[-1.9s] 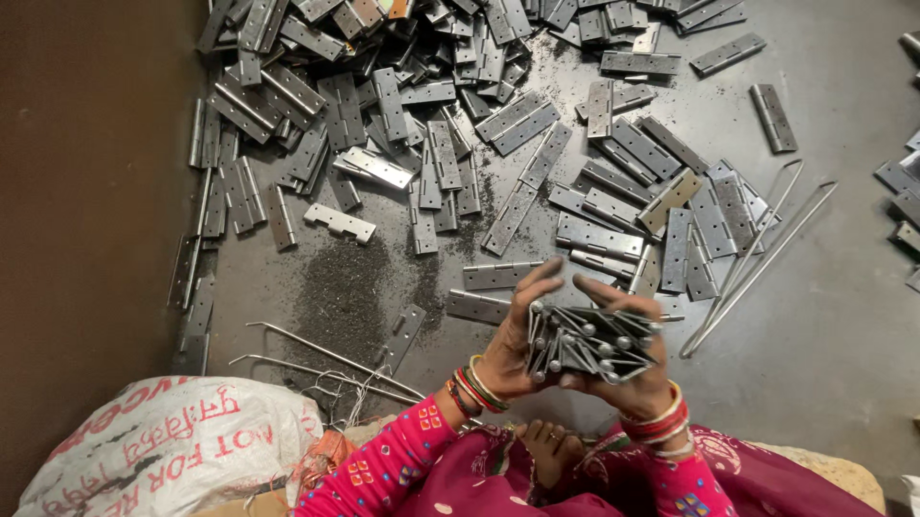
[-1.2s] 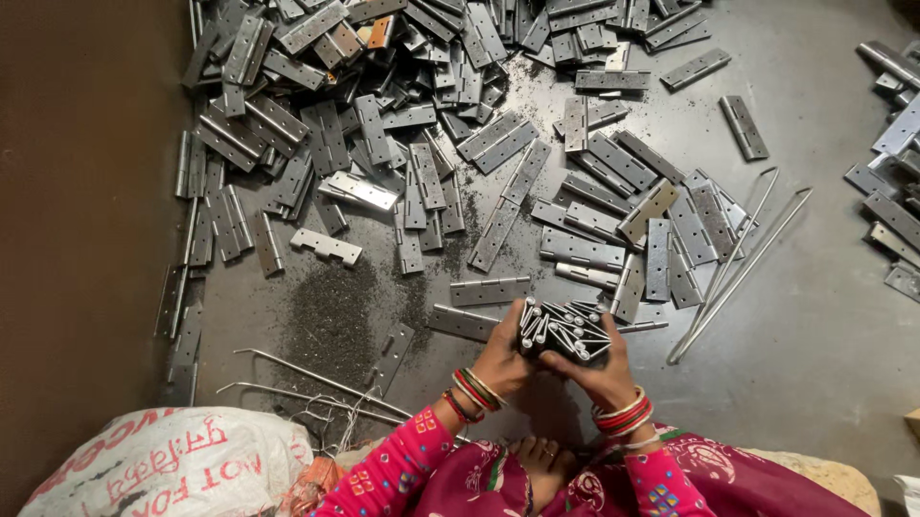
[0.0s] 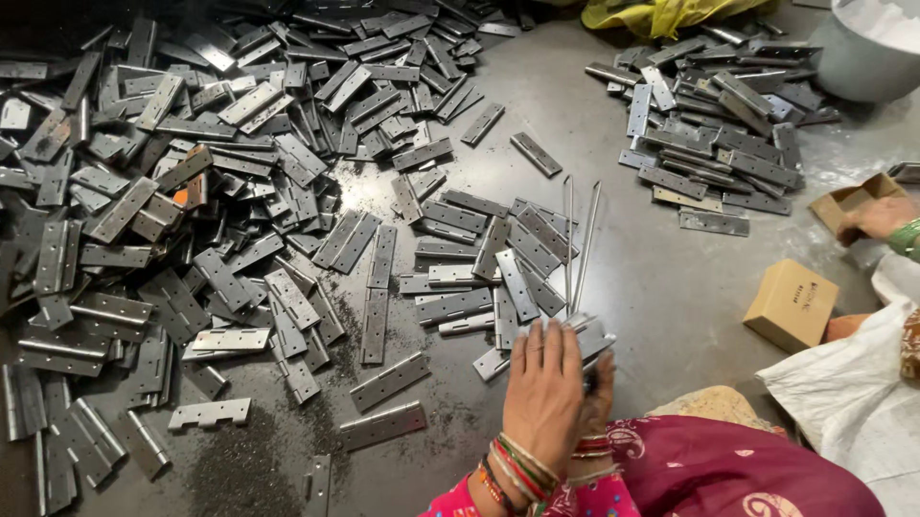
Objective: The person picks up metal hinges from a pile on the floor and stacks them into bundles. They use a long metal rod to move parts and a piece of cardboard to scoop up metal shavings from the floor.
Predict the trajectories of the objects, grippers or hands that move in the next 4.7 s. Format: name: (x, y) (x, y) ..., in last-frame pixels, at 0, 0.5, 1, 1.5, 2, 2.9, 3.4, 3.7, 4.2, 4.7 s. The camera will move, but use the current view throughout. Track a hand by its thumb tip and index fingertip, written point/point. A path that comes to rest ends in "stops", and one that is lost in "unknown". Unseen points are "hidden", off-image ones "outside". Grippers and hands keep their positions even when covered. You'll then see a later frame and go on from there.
bundle of metal hinges: (582, 345) (738, 82) hidden hidden hidden hidden hidden hidden hidden hidden
bundle of metal hinges: hidden hidden hidden (516, 324) (527, 308) (506, 342) (514, 324) (499, 325) (483, 324) (466, 345)
metal hinge: (388, 382) (388, 382) (388, 382) (411, 363) (435, 352) hidden hidden hidden hidden hidden
metal hinge: (381, 425) (381, 425) (410, 418) (408, 379) (435, 358) hidden hidden hidden hidden hidden
left hand: (575, 378)/(558, 326) (488, 393)/(469, 348) (406, 422)/(398, 399) (405, 395)/(396, 378) (430, 372)/(419, 351) (478, 305)/(456, 249) (481, 308)/(451, 279) (484, 322)/(451, 295) (477, 342)/(464, 321) (470, 352)/(445, 323)
right hand: (608, 322)/(582, 309) (751, 68)/(769, 102) (545, 327)/(550, 310) (502, 336)/(527, 317) (536, 335)/(549, 326) (498, 348)/(500, 340) (515, 327)/(520, 318) (514, 327)/(513, 319) (495, 338)/(496, 333) (476, 361)/(480, 333)

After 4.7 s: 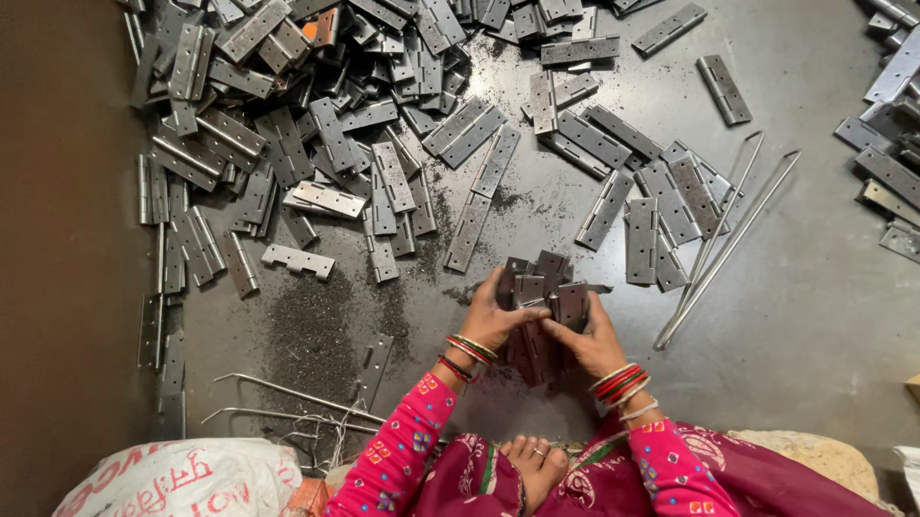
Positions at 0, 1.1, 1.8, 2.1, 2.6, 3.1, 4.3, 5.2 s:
bundle of metal hinges: (543, 299) (564, 302) (550, 313) (567, 344) (533, 313) (572, 327) outside hidden
long hooked metal rod: (713, 236) (713, 236) (713, 236) (713, 236) (713, 236) (713, 236) (713, 236) (811, 164)
left hand: (546, 311)/(529, 268) (548, 332)/(550, 278) (525, 333)/(539, 292) (525, 358)/(540, 317) (508, 335)/(519, 287) (587, 332)/(563, 280) (600, 346)/(592, 310) (629, 245)/(605, 236)
right hand: (547, 319)/(561, 290) (541, 333)/(563, 278) (528, 343)/(552, 288) (525, 372)/(577, 308) (516, 335)/(537, 288) (595, 318)/(570, 312) (706, 296)/(728, 285) (675, 200)/(744, 155)

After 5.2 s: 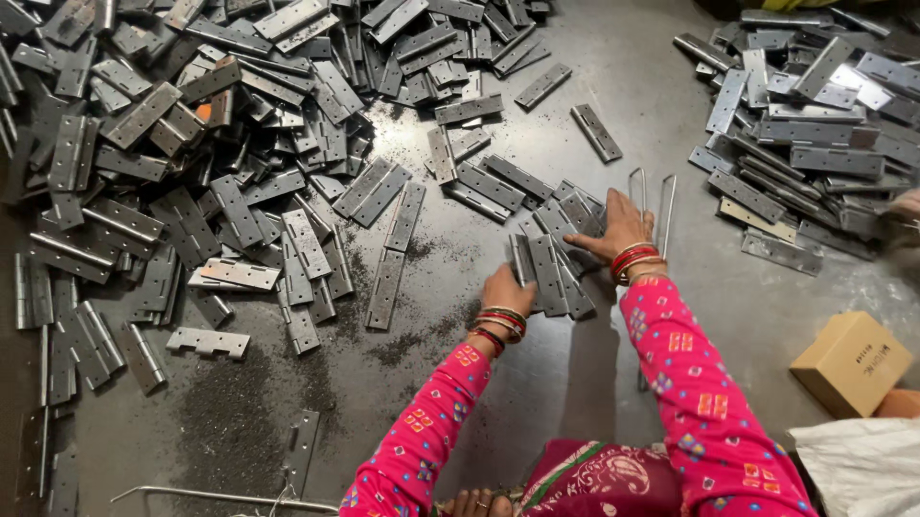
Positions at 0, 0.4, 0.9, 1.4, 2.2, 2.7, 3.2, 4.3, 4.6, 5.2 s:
bundle of metal hinges: (561, 251) (551, 262) (527, 282) (523, 279) (535, 342) (559, 328) (575, 312) (657, 319) (646, 319) (631, 320)
metal hinge: hidden hidden hidden hidden hidden hidden hidden (300, 353) (547, 406) (345, 391)
long hooked metal rod: (641, 201) (593, 284) stops
left hand: (535, 281)/(514, 275) (554, 284)/(528, 274) (528, 296)/(522, 294) (529, 306)/(523, 299) (516, 345)/(521, 302) (531, 344)/(525, 294) (542, 332)/(534, 309) (331, 357)/(309, 356) (536, 424)/(523, 393) (362, 408)/(344, 393)
right hand: (563, 237)/(611, 191) (551, 259)/(578, 241) (531, 279)/(557, 270) (516, 292)/(545, 284) (525, 360)/(535, 320) (546, 343)/(564, 309) (566, 317)/(568, 307) (684, 299)/(677, 275) (673, 300)/(666, 278) (658, 299)/(650, 285)

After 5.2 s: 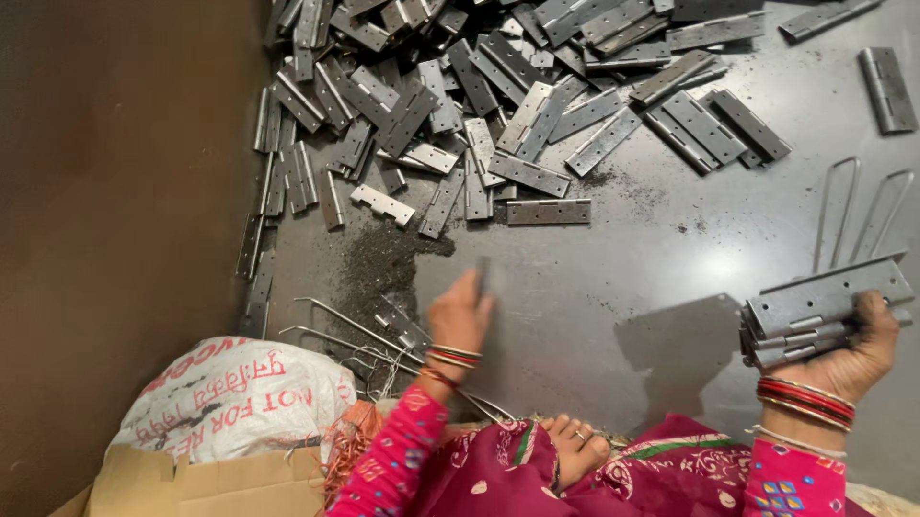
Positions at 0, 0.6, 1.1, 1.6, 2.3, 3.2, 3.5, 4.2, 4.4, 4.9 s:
bundle of metal hinges: (822, 313) (814, 314) (752, 315) (693, 307) (648, 309) (656, 305) stops
metal hinge: (482, 279) (444, 260) (484, 278) (477, 268) hidden hidden hidden hidden hidden hidden
metal hinge: (548, 213) (548, 213) (548, 213) (548, 213) (547, 207) (524, 240) (508, 247) hidden hidden hidden
metal hinge: (529, 175) (529, 175) (529, 175) (529, 175) (529, 175) (529, 175) (529, 175) (525, 170) (533, 180) (540, 191)
left hand: (491, 298)/(481, 280) (463, 277)/(450, 266) (492, 295)/(483, 281) (468, 268)/(456, 257) (557, 213)/(564, 195) (520, 232)/(514, 223) (495, 212)/(498, 221) (544, 176)/(556, 160) (525, 173)/(533, 167) (545, 222)/(532, 187)
right hand: (871, 303)/(863, 286) (884, 309)/(818, 299) (775, 302)/(759, 281) (715, 288)/(695, 276) (657, 293)/(640, 277) (663, 289)/(646, 275) (662, 288)/(643, 276) (676, 290)/(659, 272) (673, 287)/(657, 271) (668, 289)/(654, 275)

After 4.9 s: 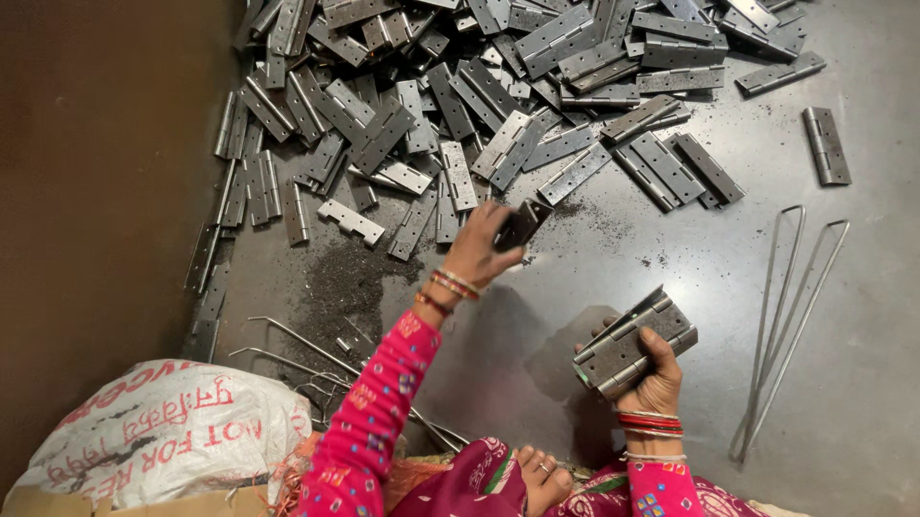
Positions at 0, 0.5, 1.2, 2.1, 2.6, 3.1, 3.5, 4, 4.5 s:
bundle of metal hinges: (634, 345) (631, 343) (611, 345) (602, 344) (594, 343) (604, 340) (608, 344) (607, 344) (616, 345)
small stack of metal hinges: hidden hidden hidden (432, 207) (414, 212) (402, 262) (425, 297) (432, 302) (433, 319)
metal hinge: (520, 225) (525, 285) (628, 354) hidden hidden hidden hidden hidden hidden
left hand: (525, 258)/(513, 221) (549, 287)/(537, 268) (466, 182)/(439, 176) (458, 214)/(429, 206) (427, 232)/(395, 213) (432, 257)/(392, 241) (451, 283)/(422, 279) (458, 304)/(423, 297) (466, 315)/(441, 302)
right hand: (647, 333)/(632, 316) (649, 331)/(629, 315) (628, 334)/(602, 313) (616, 332)/(595, 316) (605, 331)/(587, 316) (617, 330)/(596, 315) (617, 331)/(604, 317) (619, 330)/(603, 314) (629, 327)/(615, 314)

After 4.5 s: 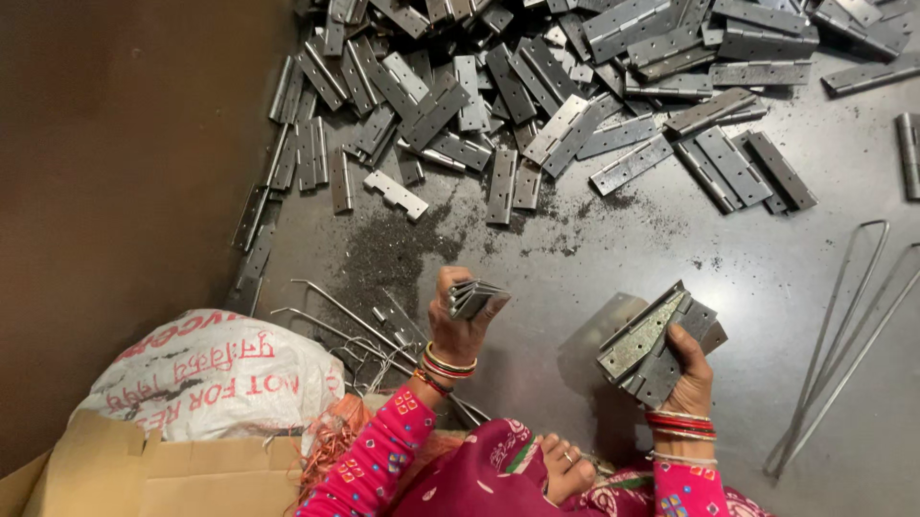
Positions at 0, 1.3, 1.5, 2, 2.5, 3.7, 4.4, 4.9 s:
bundle of metal hinges: (660, 345) (662, 345) (654, 339) (779, 342) outside hidden hidden hidden
small stack of metal hinges: (473, 299) (483, 287) (493, 284) (553, 346) (562, 349) (648, 380) (664, 376) (679, 364)
metal hinge: (555, 128) (555, 128) (555, 128) (555, 128) (555, 128) (572, 116) (667, 339) (614, 309)
left hand: (506, 299)/(482, 283) (511, 293)/(486, 280) (520, 292)/(501, 290) (571, 345)/(562, 341) (576, 348)/(568, 345) (581, 144)/(549, 116) (652, 352)/(647, 337) (588, 307)/(587, 304)
right hand: (675, 329)/(660, 314) (678, 327)/(667, 313) (669, 324)/(656, 312) (831, 334)/(811, 321) (797, 308)/(800, 286) (640, 356)/(643, 352) (682, 348)/(677, 343) (702, 335)/(701, 330)

